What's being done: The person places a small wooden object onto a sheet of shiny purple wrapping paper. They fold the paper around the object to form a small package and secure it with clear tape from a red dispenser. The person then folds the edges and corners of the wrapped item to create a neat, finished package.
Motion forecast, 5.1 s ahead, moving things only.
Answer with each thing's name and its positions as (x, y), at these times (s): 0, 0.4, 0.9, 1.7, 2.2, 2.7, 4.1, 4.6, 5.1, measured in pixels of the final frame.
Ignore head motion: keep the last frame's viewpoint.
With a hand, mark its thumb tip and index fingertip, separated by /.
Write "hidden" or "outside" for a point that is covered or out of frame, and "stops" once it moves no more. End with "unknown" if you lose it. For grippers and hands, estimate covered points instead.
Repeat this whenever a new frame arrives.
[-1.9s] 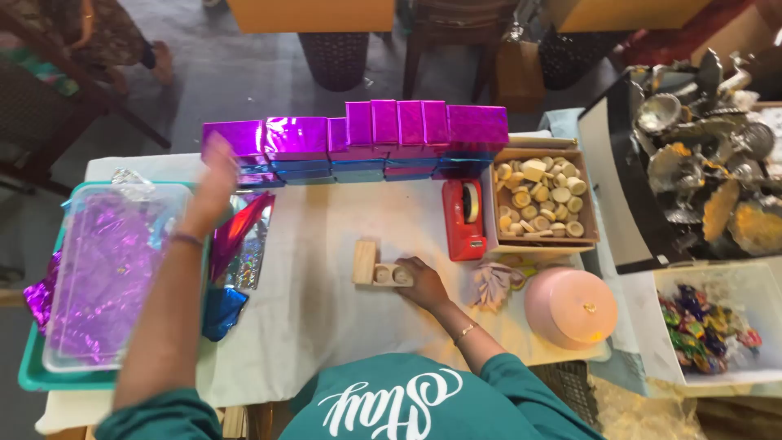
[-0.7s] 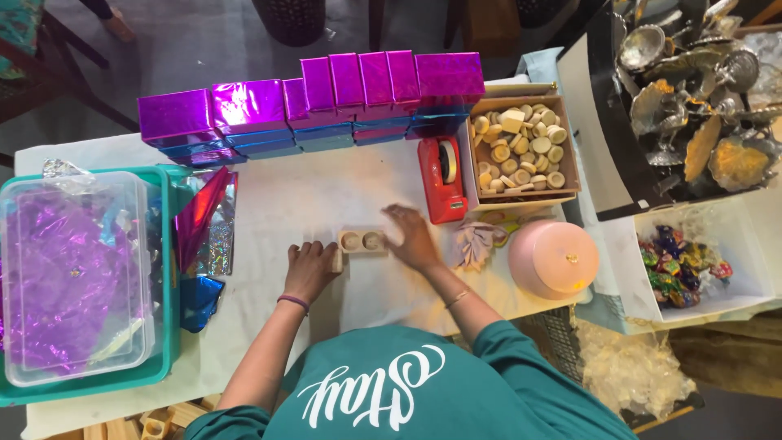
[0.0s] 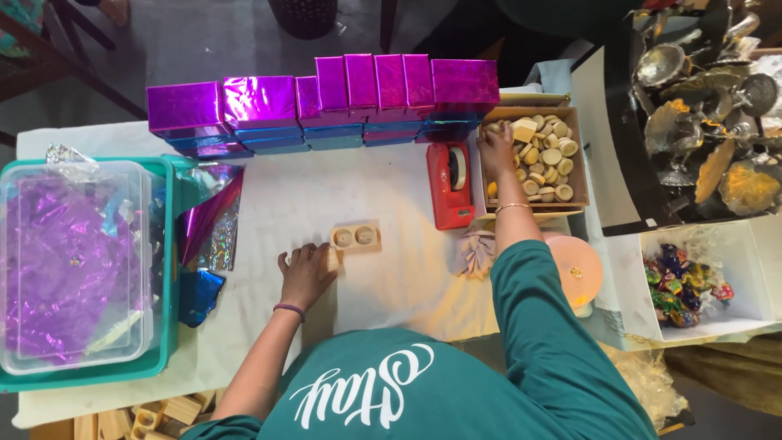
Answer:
wooden box base with two holes: (356, 237) (356, 237) (349, 240) (359, 234) (359, 234) (359, 234) (358, 236) (366, 240) (370, 245)
wooden box lid: (328, 259) (329, 258) (328, 260) (323, 256) (309, 268) (322, 259) (316, 259) (352, 222) (369, 237)
round wooden cap: hidden (457, 153) (342, 240) (346, 235) (346, 235) (346, 235) (346, 235) hidden hidden
round wooden cap: hidden hidden hidden hidden hidden (494, 166) (365, 235) (368, 239) hidden
left hand: (333, 277)/(325, 246) (336, 274)/(326, 241) (337, 274)/(326, 241) (320, 299)/(306, 255) (168, 157)/(23, 132) (327, 280)/(316, 244) (328, 282)/(294, 264) (357, 229)/(337, 203) (361, 251)/(366, 227)
right hand: (476, 140)/(483, 131) (450, 165)/(452, 169) (349, 252)/(343, 242) (494, 166)/(501, 152) (491, 169)/(498, 155) (492, 168)/(495, 156) (370, 253)/(370, 227) (371, 255)/(378, 218) (371, 257)/(380, 211)

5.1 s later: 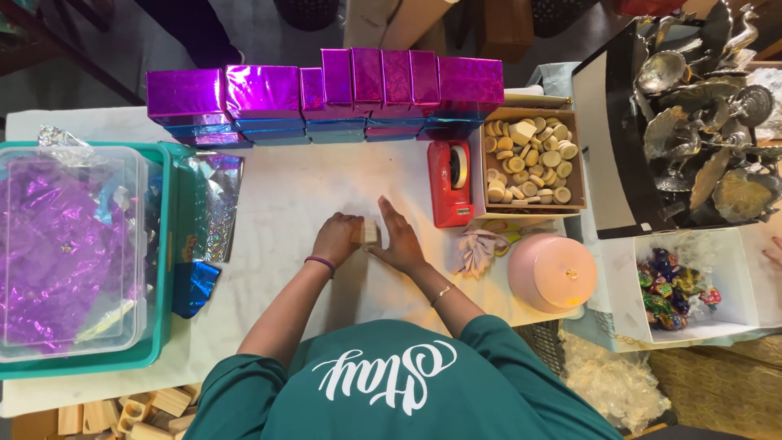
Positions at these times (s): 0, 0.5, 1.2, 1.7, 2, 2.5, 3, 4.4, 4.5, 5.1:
magenta and silver foil sheet: (214, 205) (214, 205) (214, 205) (203, 194) (206, 194) (190, 183) (194, 173) (208, 186) (207, 184) (198, 174)
left hand: (357, 243)/(362, 220) (343, 248)/(322, 203) (219, 261)/(208, 257) (208, 229)/(205, 226) (192, 221)/(197, 222) (207, 216)/(181, 209) (211, 210)/(201, 209) (202, 206)/(195, 206) (207, 207)/(198, 207) (205, 199)/(201, 199)
right hand: (367, 250)/(378, 204) (376, 253)/(390, 213) (394, 265)/(393, 247) (391, 271)/(389, 252) stops

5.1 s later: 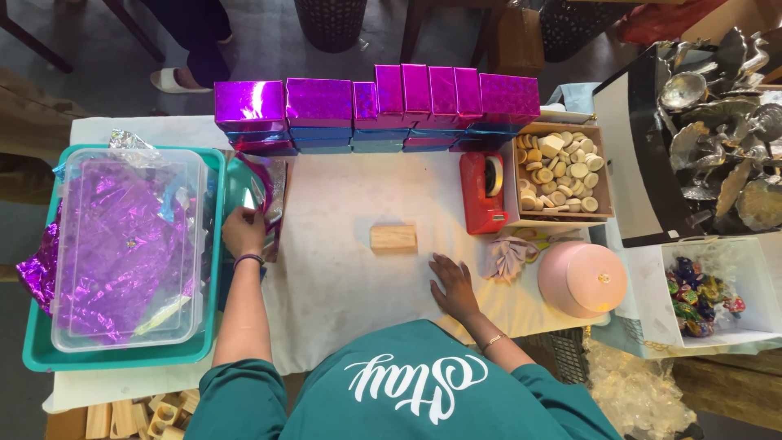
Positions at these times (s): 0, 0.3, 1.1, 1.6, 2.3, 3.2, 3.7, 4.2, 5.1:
wooden box base with two holes: (393, 244) (393, 244) (393, 244) (393, 244) (393, 244) (396, 245) (393, 245) (390, 242) (374, 261)
wooden box lid: (393, 236) (393, 236) (393, 236) (393, 236) (393, 236) (395, 238) (393, 239) (390, 236) (375, 255)
purple and silver wrapping sheet: hidden hidden hidden (250, 183) (241, 177) (334, 248) (330, 240) (326, 248) (332, 254)
magenta and silver foil sheet: (254, 189) (266, 194) (262, 195) (273, 196) (266, 202) (242, 209) stops
left hand: (258, 213)/(254, 214) (256, 216)/(253, 213) (247, 205)/(243, 196) (260, 207)/(258, 203) (246, 202)/(241, 197) (370, 271)/(367, 250) (350, 279)/(354, 261) (355, 286)/(353, 263) (355, 284)/(344, 243)
right hand: (433, 283)/(431, 264) (433, 284)/(432, 263) (432, 284)/(430, 264) (432, 283)/(430, 264) (432, 284)/(430, 264) (410, 265)/(415, 229) (400, 261)/(405, 228) (400, 254)/(401, 225) (383, 278)/(388, 248)

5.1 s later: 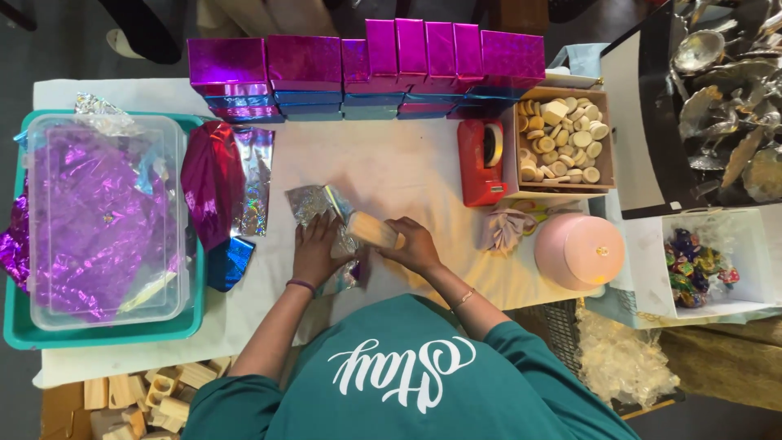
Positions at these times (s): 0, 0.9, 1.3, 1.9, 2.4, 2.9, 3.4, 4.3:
wooden box base with two holes: (371, 235) (377, 226) (383, 217) (387, 216) (390, 217) hidden hidden hidden
wooden box lid: (373, 229) (377, 220) (385, 211) (388, 210) (391, 211) hidden hidden hidden
purple and silver wrapping sheet: (328, 226) (389, 201) (389, 203) (389, 205) (389, 207) (391, 196) (393, 197) (381, 218)
left hand: (352, 257)/(340, 215) (370, 262)/(343, 208) (368, 265)/(347, 216) (368, 276)/(363, 236) (366, 269)/(364, 240) (371, 218)/(372, 219) (383, 208)/(378, 196) (369, 225)/(367, 223)
right hand: (380, 252)/(385, 221) (381, 242)/(389, 211) (393, 231)/(399, 201) (401, 229)/(404, 196) (407, 224)/(418, 190) (417, 245)/(427, 203) (421, 220)/(431, 195) (403, 229)/(403, 210)

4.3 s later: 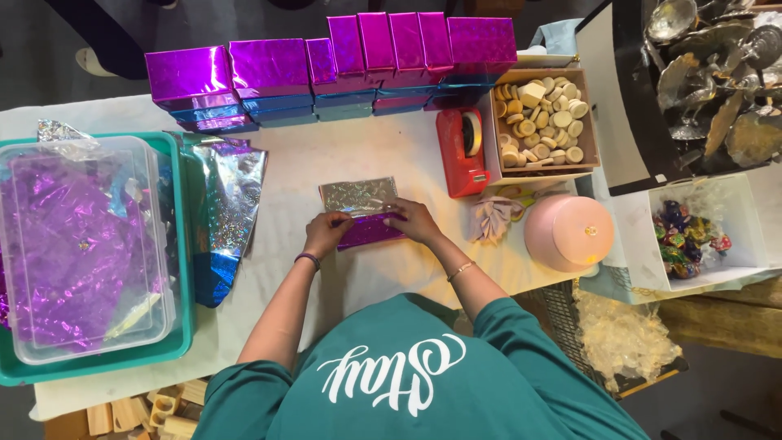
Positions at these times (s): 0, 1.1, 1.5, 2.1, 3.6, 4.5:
left hand: (352, 223)/(350, 220) (361, 244)/(356, 223) stops
right hand: (386, 223)/(385, 204) (395, 237)/(389, 231) (390, 238)/(390, 231) (443, 228)/(452, 234) (403, 217)/(416, 187) (377, 242)/(370, 219)

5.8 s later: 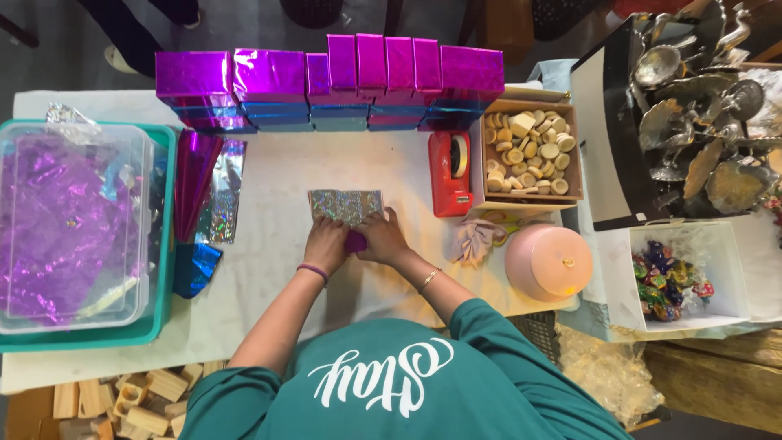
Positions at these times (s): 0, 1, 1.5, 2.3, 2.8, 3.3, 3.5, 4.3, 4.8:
piece of clear tape: hidden (464, 194) (467, 194) (464, 202) (463, 217) (451, 223) (451, 220) (433, 215) (395, 220)
right hand: (358, 256)/(355, 232) (468, 190)/(472, 187) (470, 185)/(473, 187) (468, 201)/(482, 197) (466, 214)/(469, 211) (455, 215)/(454, 215) (451, 218)/(450, 218) (429, 222)/(433, 210) (397, 226)/(396, 215)

